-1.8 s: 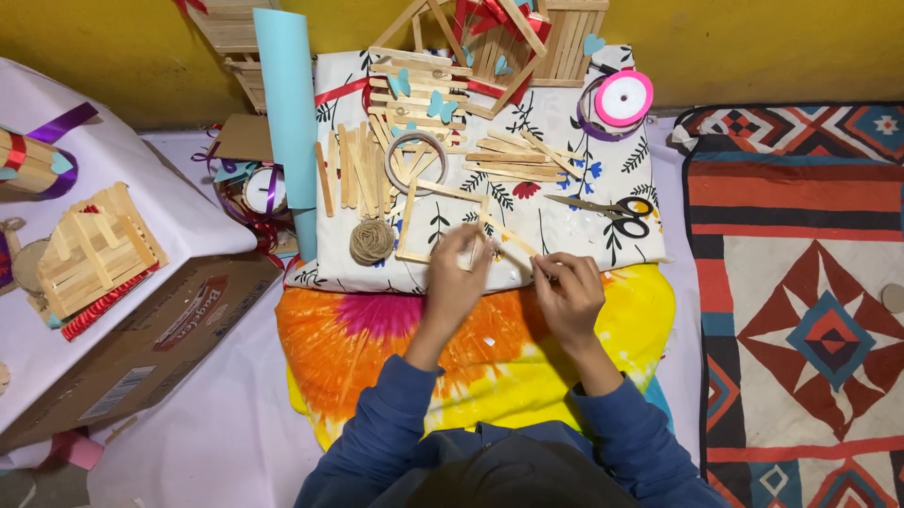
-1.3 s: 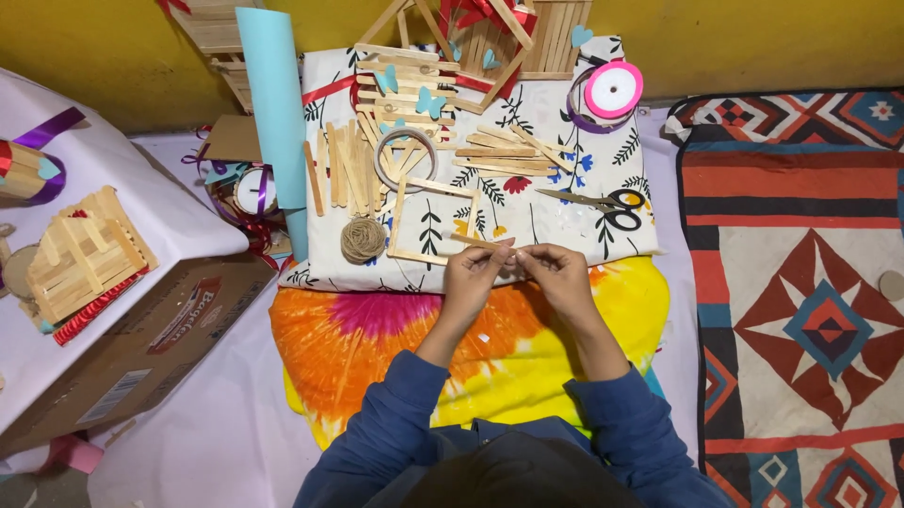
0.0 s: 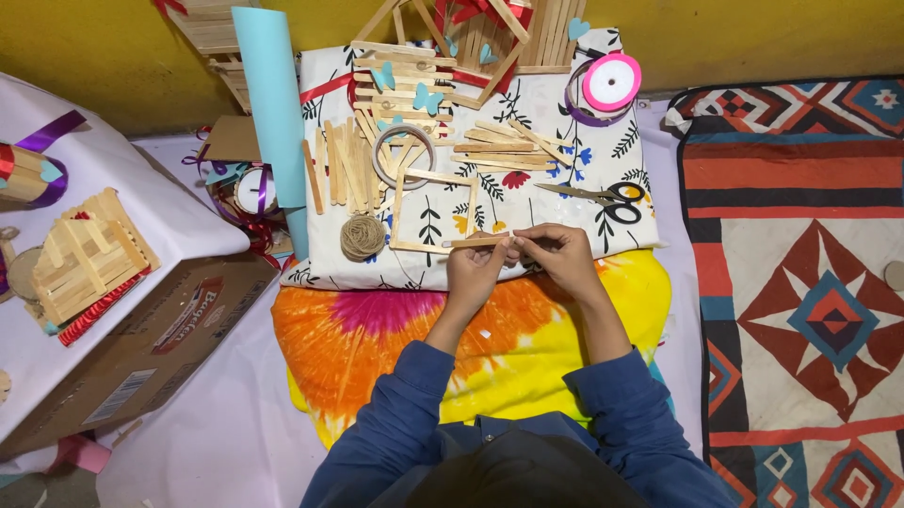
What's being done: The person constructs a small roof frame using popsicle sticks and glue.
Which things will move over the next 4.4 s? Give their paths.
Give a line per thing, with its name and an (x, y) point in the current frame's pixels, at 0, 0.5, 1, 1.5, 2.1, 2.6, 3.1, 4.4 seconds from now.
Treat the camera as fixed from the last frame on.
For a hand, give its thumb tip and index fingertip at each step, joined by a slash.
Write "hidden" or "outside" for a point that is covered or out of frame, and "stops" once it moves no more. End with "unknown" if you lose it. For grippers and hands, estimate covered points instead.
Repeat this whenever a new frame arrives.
wooden popsicle stick: (480, 241) (481, 241) (478, 238) (478, 243) (481, 247) (476, 225) (508, 246) (494, 252)
left hand: (509, 242)/(509, 241) (508, 244)/(508, 241) (508, 244)/(508, 237) (511, 240)/(511, 238) (510, 243)/(510, 244) (489, 228)/(502, 227) (494, 277)/(509, 284) (494, 250)/(500, 254)
right hand: (515, 246)/(514, 238) (512, 249)/(512, 240) (521, 244)/(517, 237) (517, 242)/(518, 238) (515, 238)/(516, 241) (567, 218)/(572, 219) (528, 222)/(521, 214) (507, 241)/(504, 228)

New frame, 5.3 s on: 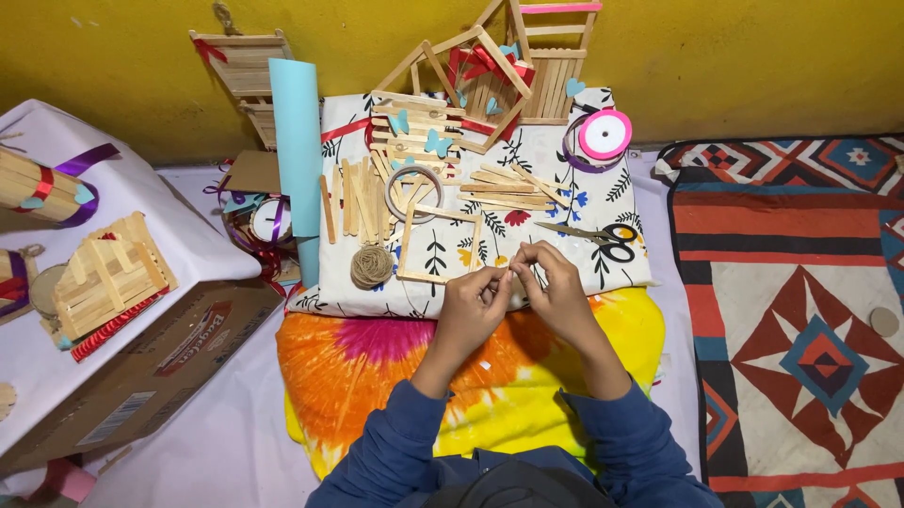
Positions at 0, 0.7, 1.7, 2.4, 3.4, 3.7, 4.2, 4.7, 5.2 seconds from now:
wooden popsicle stick: (496, 284) (509, 287) (516, 292) (513, 292) (513, 292) (521, 292) (535, 293) (527, 270) (516, 222)
square popsicle stick frame: (439, 244) (439, 244) (439, 244) (439, 244) (439, 244) (439, 244) (439, 244) (443, 244) (491, 257)
left hand: (506, 273)/(511, 281) (522, 278)/(526, 282) (526, 285)/(530, 281) (522, 284)/(527, 282) (518, 290)/(523, 288) (519, 304)/(519, 304) (536, 318)/(543, 316) (508, 268)/(491, 260) (524, 291)/(509, 268)
right hand: (513, 262)/(513, 266) (527, 267)/(531, 267) (537, 268)/(537, 271) (528, 272)/(534, 272) (556, 257)/(561, 259) (549, 268)/(551, 270) (540, 278)/(526, 281) (525, 301)/(523, 289) (530, 242)/(533, 235)

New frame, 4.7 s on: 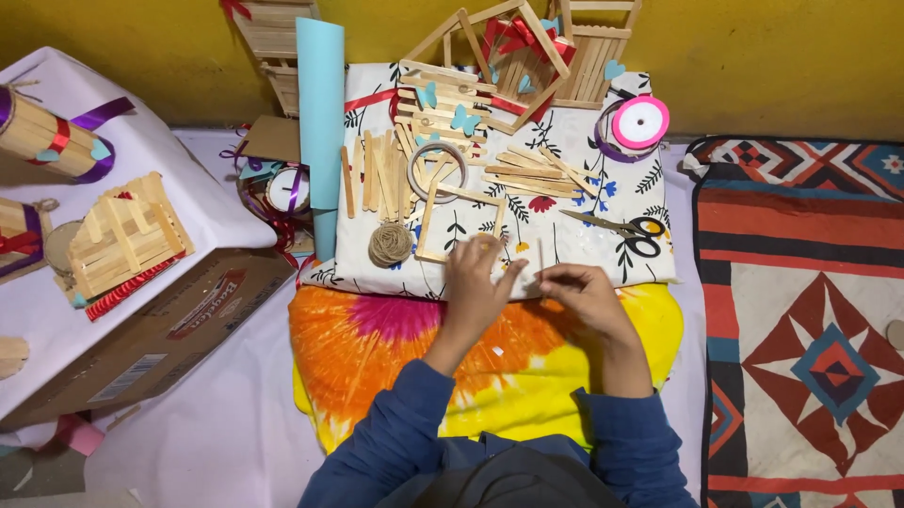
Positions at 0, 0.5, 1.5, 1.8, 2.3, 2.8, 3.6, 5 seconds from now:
wooden popsicle stick: (541, 260) (533, 210) (524, 217) (525, 218) (524, 218) (524, 219) (523, 217) hidden
square popsicle stick frame: (460, 227) (509, 244) (512, 248) (513, 249) (512, 249) (512, 249) (507, 247) (479, 225)
left hand: (524, 256)/(506, 247) (538, 281)/(523, 256) (534, 263)/(503, 209) (533, 263)/(504, 209) (531, 263)/(502, 211) (524, 254)/(499, 205) (438, 270)/(468, 266) (440, 276)/(452, 270)
right hand: (536, 291)/(535, 279) (547, 231)/(550, 224) (543, 231)/(543, 223) (555, 241)/(555, 233) (552, 239)/(550, 232) (556, 239)/(557, 235) (556, 242)/(556, 233) (454, 185)/(444, 175)

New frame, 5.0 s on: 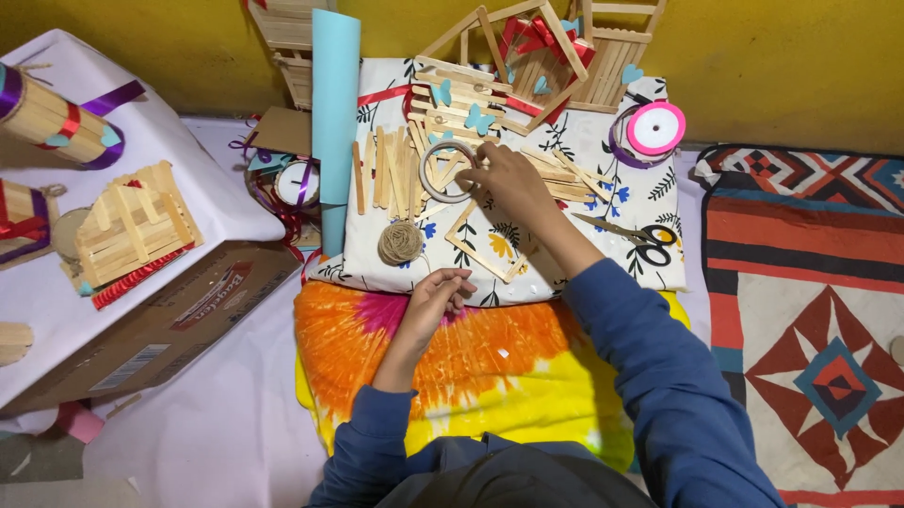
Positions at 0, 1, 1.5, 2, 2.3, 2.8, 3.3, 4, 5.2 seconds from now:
roll of white tape: (449, 171) (522, 273) (525, 257) (524, 263) (534, 268) (534, 286) (532, 290) (530, 296) (513, 284)
black-handled scissors: (634, 236) (634, 236) (634, 236) (634, 236) (642, 233) (635, 285) (625, 288) (624, 279) (649, 246)
left hand: (457, 279)/(469, 274) (519, 289)/(522, 288) (534, 295)/(532, 266) (533, 286)/(536, 270) (537, 289)/(536, 273) (531, 293)/(529, 274) (533, 296)/(529, 275) (530, 299)/(523, 269) (512, 289)/(499, 255)
right hand: (474, 187)/(464, 177) (544, 272)/(538, 247) (538, 281)/(541, 275) (610, 250)/(614, 240) (652, 251)/(656, 240) (640, 311)/(637, 281) (636, 306)/(637, 279) (629, 291)/(628, 267) (596, 203)/(592, 192)

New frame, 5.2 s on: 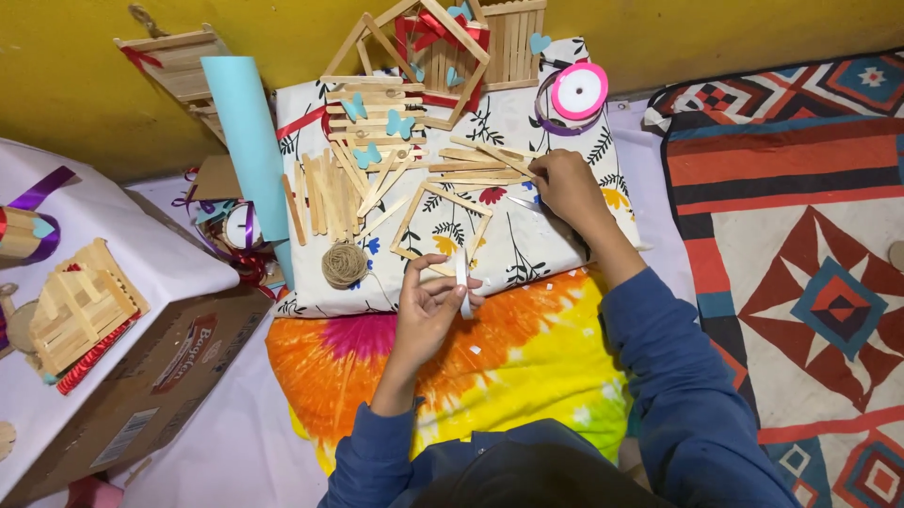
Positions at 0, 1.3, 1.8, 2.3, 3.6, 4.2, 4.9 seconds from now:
roll of white tape: (462, 282) (481, 297) (423, 264) (401, 238) stops
wooden popsicle stick: (511, 161) (462, 250) (471, 244) (479, 252) (487, 256) (488, 255) (472, 261)
left hand: (461, 288)/(442, 257) (482, 304)/(470, 271) (440, 285)/(424, 239) (442, 262)/(442, 238) (461, 278)/(465, 272) (460, 278)/(465, 274) (445, 271)/(454, 278)
right hand: (537, 181)/(532, 170) (482, 282)/(481, 271) (500, 257)/(506, 235) (511, 256)/(508, 228) (465, 275)/(462, 275) (466, 277)/(466, 278) (482, 270)/(474, 256)

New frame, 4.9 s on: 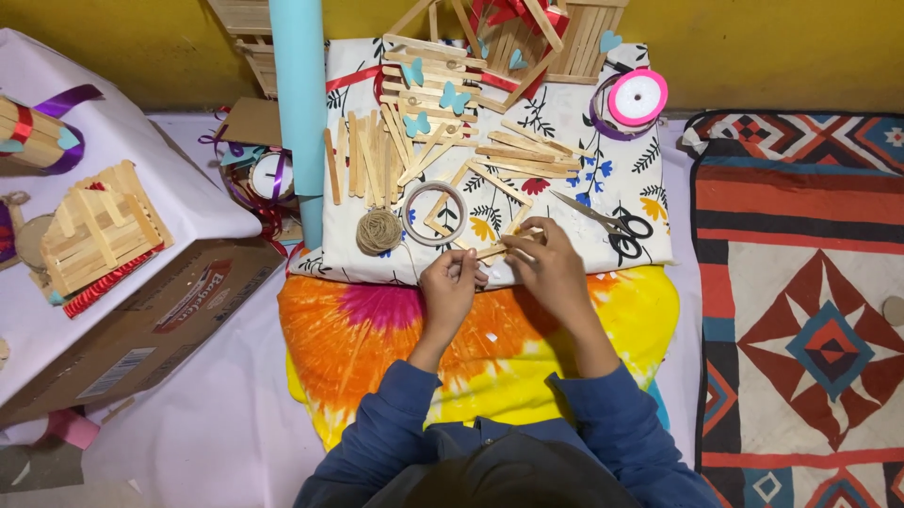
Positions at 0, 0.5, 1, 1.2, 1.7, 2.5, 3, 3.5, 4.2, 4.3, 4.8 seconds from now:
roll of white tape: (434, 213) (431, 215) (485, 236) (490, 237) (494, 241) (506, 284) (505, 283) (508, 295) stops
black-handled scissors: (610, 223) (610, 223) (610, 223) (610, 223) (610, 223) (614, 235) (579, 280) (573, 281) (574, 282) (574, 280) (604, 221)
wooden popsicle stick: (501, 247) (514, 237) (524, 236) stops
left hand: (470, 253)/(477, 261) (461, 243)/(458, 230) (500, 268)/(495, 254) (510, 275)/(505, 258) (510, 267)/(509, 244) (510, 277)/(507, 259) (510, 293)/(507, 269) (516, 297)/(514, 273) (516, 303)/(511, 266) (514, 302)/(504, 254) (518, 300)/(506, 252)
right hand: (508, 257)/(504, 243) (528, 245)/(524, 231) (503, 254)/(503, 238) (509, 256)/(507, 251) (531, 254)/(544, 232) (635, 270)/(637, 250) (628, 309)/(629, 272) (621, 305)/(618, 275) (616, 305)/(615, 279) (614, 300)/(609, 273) (623, 249)/(635, 246)

